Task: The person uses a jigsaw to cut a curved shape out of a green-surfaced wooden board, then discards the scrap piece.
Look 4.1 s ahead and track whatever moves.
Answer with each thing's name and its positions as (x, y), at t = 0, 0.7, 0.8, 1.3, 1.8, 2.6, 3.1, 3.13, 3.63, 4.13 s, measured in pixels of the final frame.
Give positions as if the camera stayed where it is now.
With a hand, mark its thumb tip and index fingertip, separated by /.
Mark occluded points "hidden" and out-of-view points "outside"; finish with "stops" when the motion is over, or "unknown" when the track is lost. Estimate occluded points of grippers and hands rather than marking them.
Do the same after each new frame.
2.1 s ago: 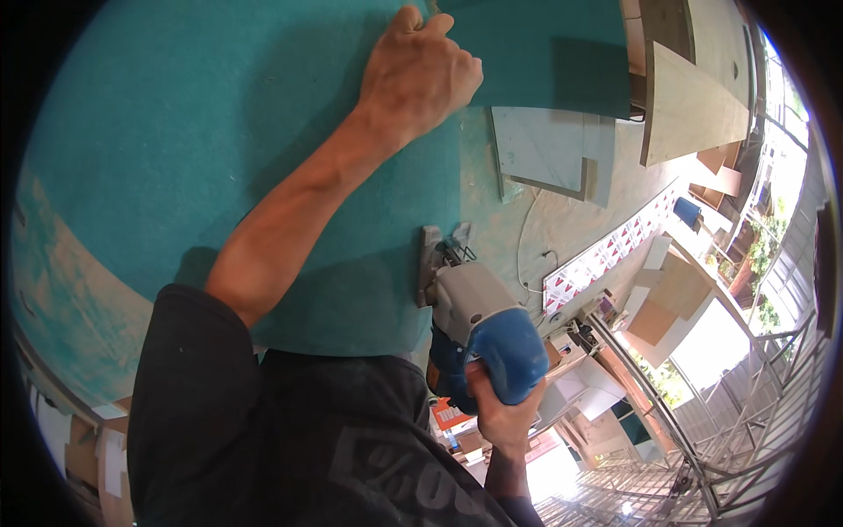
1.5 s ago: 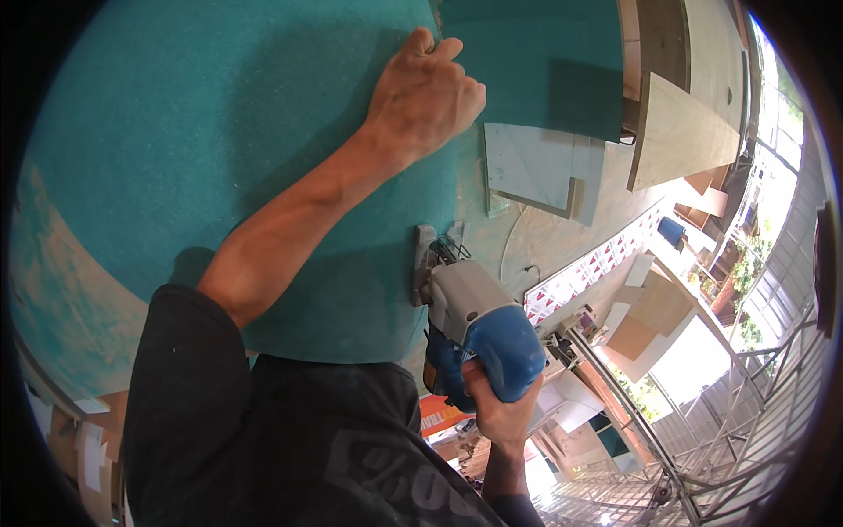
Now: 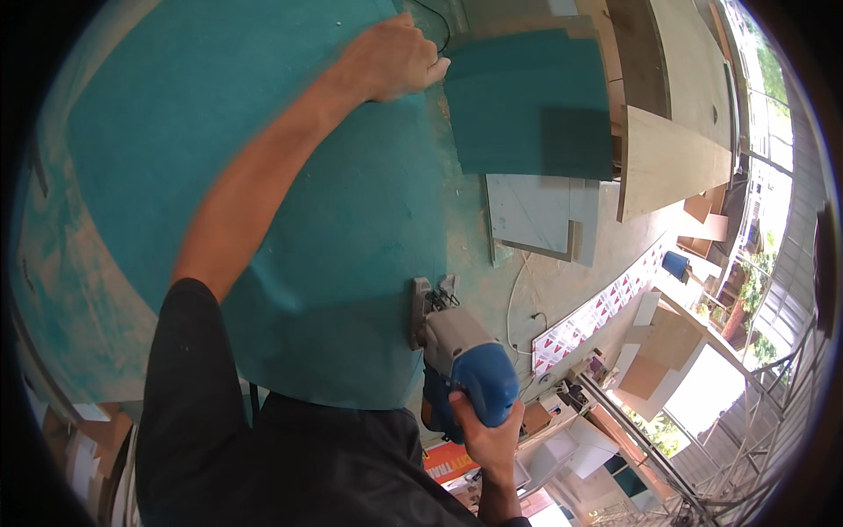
blue and grey jigsaw: (458, 358) (463, 356) (464, 354) (467, 343) (474, 332) (476, 314) (475, 299) (478, 299) (470, 338) (472, 339)
left hand: (435, 69)/(399, 69) (434, 63)/(399, 64) (432, 62)/(399, 63) (425, 59)/(400, 60) (411, 61)/(399, 65) (412, 54)/(396, 61) (408, 55)/(397, 59) (410, 53)/(400, 57) (456, 100)/(419, 110) (441, 102)/(425, 117)
right hand: (455, 392)/(456, 398) (459, 395)/(468, 396) (461, 394)/(470, 391) (463, 385)/(471, 380) (471, 377)/(486, 365) (471, 361)/(491, 350) (473, 345)/(485, 337) (474, 343)/(485, 336) (468, 372)/(476, 370) (471, 380)/(476, 368)

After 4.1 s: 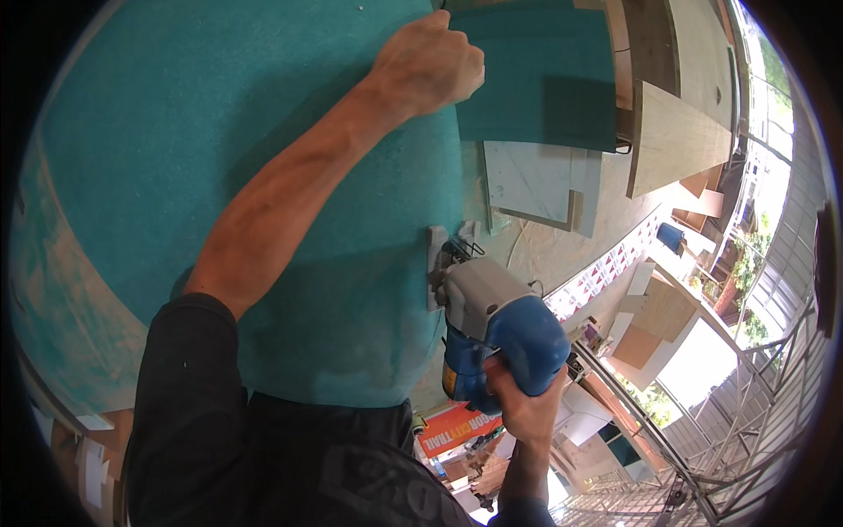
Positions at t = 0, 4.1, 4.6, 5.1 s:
blue and grey jigsaw: (493, 320) (498, 307) (503, 296) (502, 292)
curved green board: (273, 174) hidden hidden (245, 174)
right hand: (492, 364)/(496, 350) (501, 364)/(503, 344) (507, 358)/(511, 339) (506, 352)/(512, 334)

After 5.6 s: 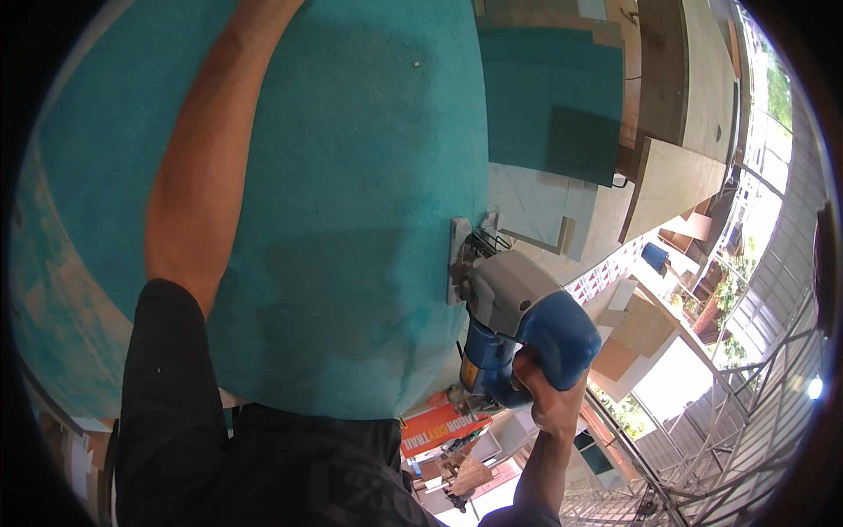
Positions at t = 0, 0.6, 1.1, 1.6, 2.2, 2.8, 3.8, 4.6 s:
blue and grey jigsaw: (518, 316) (519, 308) (519, 295) (525, 282) (529, 273) (533, 262) (542, 230) (545, 202)
curved green board: (285, 195) (278, 191) (271, 180) (282, 159) (294, 139) (295, 138) (295, 118) (290, 113)
right hand: (519, 364)/(521, 351) (522, 357)/(525, 345) (525, 344)/(526, 341) (532, 333)/(529, 323) (538, 328)/(537, 309) (541, 312)/(538, 302) (552, 284)/(551, 273) (559, 257)/(555, 251)

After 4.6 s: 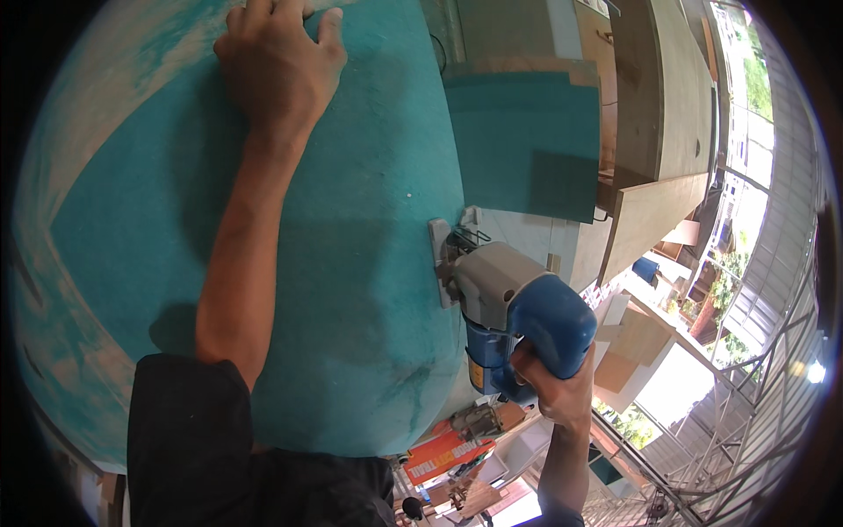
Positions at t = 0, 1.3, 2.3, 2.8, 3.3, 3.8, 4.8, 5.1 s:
blue and grey jigsaw: (510, 308) (513, 287) (511, 270) (511, 261) (512, 256) (510, 246) (503, 223) (500, 217)
curved green board: (285, 250) (277, 249) (266, 247) (262, 246) (260, 251) stops
left hand: (323, 18)/(299, 23) (343, 15)/(314, 17) (339, 15)/(311, 15) (339, 14)/(309, 15) (339, 18)/(310, 18) (338, 21)/(310, 22) (340, 33)/(311, 33) (339, 38)/(312, 35)
right hand: (519, 356)/(517, 350) (525, 332)/(530, 317) (529, 311)/(532, 307) (530, 304)/(534, 297) (533, 298)/(536, 289) (534, 289)/(537, 284) (533, 258)/(534, 260) (529, 251)/(533, 254)

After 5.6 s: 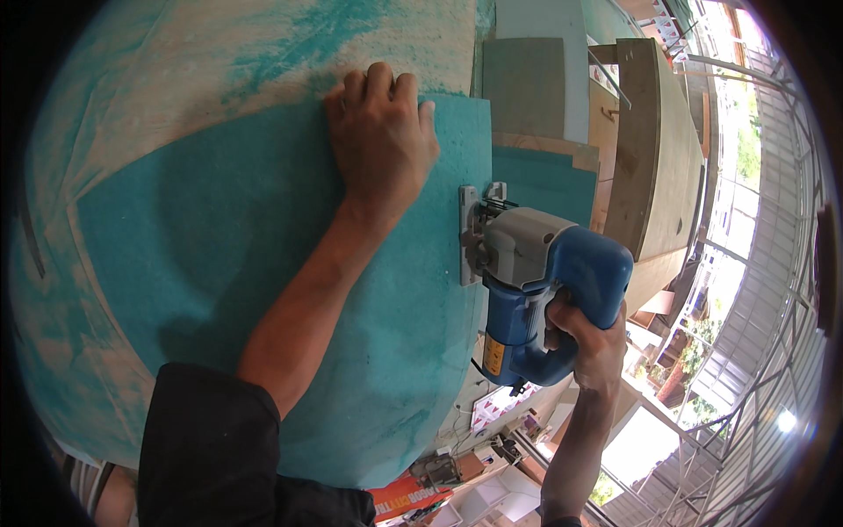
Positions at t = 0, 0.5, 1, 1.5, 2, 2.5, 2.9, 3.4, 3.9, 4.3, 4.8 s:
blue and grey jigsaw: (535, 279) (535, 274) (534, 267) (537, 260) (538, 252) (540, 243) (541, 238) (540, 230) (542, 222) (543, 216) (544, 207)
left hand: (426, 105)/(409, 93) (429, 113)/(412, 102) (426, 118)/(408, 108) (429, 122)/(412, 111) (429, 124)/(412, 113) (428, 127)/(414, 115) (429, 130)/(415, 114) (429, 129)/(413, 119) stops
right hand: (556, 307)/(556, 307) (559, 300)/(558, 300) (558, 293)/(556, 292) (565, 283)/(561, 287) (568, 272)/(564, 274) (572, 258)/(567, 263) (574, 252)/(569, 259) (576, 242)/(571, 248) (578, 233)/(573, 239) (580, 223)/(576, 226) (582, 211)/(577, 221)

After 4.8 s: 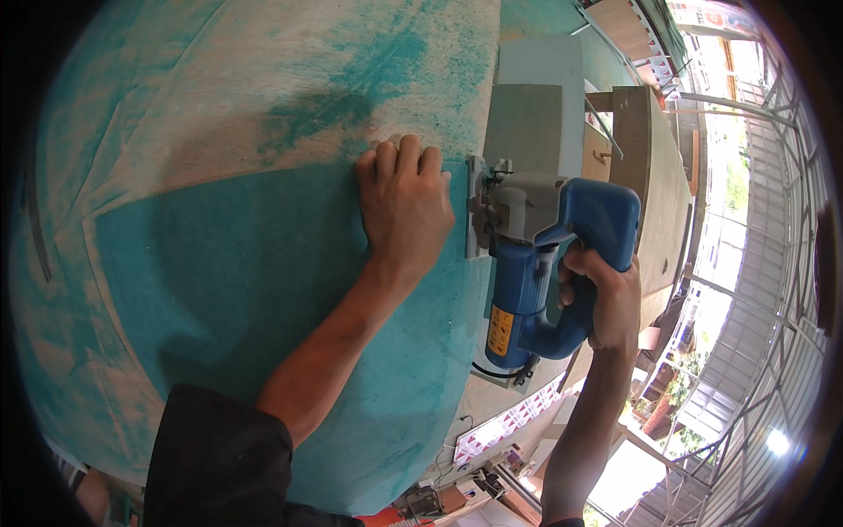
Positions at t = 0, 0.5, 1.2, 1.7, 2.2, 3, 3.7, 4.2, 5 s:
blue and grey jigsaw: (543, 250) (543, 242) (557, 316) (429, 499) (338, 509) (353, 490) (390, 482) (418, 475) (397, 447)
curved green board: (321, 312) (322, 313) (334, 304) (340, 323) (326, 337) (354, 352) (322, 266) (332, 306) (339, 348)
left hand: (445, 178)/(432, 166) (446, 179)/(435, 166) (437, 151)/(425, 147) (465, 212)/(474, 196) (420, 389)/(413, 369) (456, 374)/(448, 351) (163, 265)/(112, 223) (146, 275)/(106, 259) (312, 452)/(291, 445)
right hand: (575, 254)/(570, 263) (577, 244)/(571, 252) (571, 336)/(569, 339) (431, 503)/(432, 504) (347, 509)/(343, 511) (347, 490)/(345, 492) (360, 496)/(360, 496) (417, 481)/(419, 476) (393, 453)/(397, 451)

